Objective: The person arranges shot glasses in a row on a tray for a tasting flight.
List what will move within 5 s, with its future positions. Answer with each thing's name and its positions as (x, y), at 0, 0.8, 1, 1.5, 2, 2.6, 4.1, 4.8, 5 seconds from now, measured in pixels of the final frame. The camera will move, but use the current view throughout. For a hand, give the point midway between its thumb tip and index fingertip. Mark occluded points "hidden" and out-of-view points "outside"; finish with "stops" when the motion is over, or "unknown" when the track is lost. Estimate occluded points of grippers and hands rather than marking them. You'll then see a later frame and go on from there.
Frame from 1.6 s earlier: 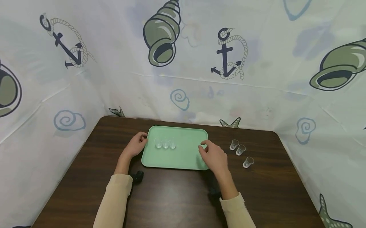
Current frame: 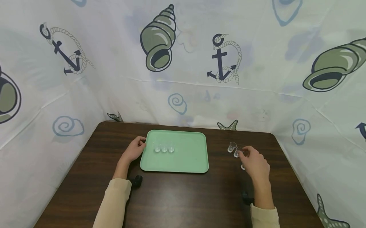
clear shot glass: (244, 166) (244, 166) (244, 166) (246, 164) (246, 164) (246, 164) (241, 157) (233, 152) (229, 150)
right hand: (236, 151) (241, 156) (241, 156) (242, 159) (241, 159) (242, 160) (237, 154) (228, 149) (225, 148)

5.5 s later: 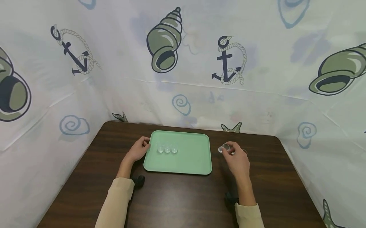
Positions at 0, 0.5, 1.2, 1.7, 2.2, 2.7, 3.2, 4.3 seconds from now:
clear shot glass: (224, 148) (213, 148) (202, 148) (195, 147) (187, 147) (184, 148) stops
right hand: (220, 145) (208, 145) (194, 144) (187, 145) (180, 146) (177, 146) (176, 145) (189, 147)

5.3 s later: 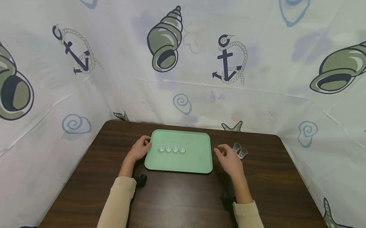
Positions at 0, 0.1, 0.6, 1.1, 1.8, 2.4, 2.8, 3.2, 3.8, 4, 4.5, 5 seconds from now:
right hand: (212, 148) (214, 147) (227, 144) (235, 147) (236, 151) (236, 150) stops

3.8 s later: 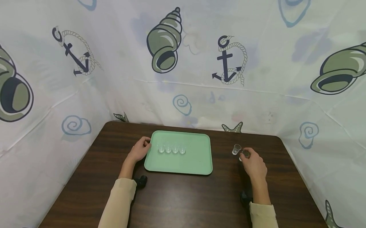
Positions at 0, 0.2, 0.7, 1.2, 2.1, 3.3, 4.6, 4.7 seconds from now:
clear shot glass: (244, 155) (244, 156) (244, 155) (242, 154) (233, 153) (214, 148) (201, 149) (200, 149)
right hand: (238, 152) (238, 153) (238, 152) (238, 150) (230, 150) (209, 145) (194, 146) (193, 146)

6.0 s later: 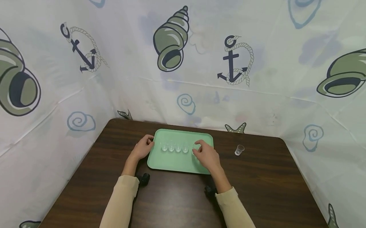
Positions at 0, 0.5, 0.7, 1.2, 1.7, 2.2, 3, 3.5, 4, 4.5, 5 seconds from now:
right hand: (189, 146) (188, 145) (187, 145) (187, 145) (190, 144) (196, 145) (214, 145) (225, 144) (234, 144) stops

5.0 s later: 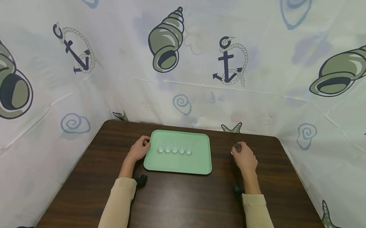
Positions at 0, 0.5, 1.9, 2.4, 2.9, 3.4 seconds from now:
clear shot glass: (236, 149) (236, 149) (229, 149) (222, 148) (216, 147) (207, 147)
right hand: (230, 146) (230, 146) (225, 145) (218, 143) (210, 143) (200, 144)

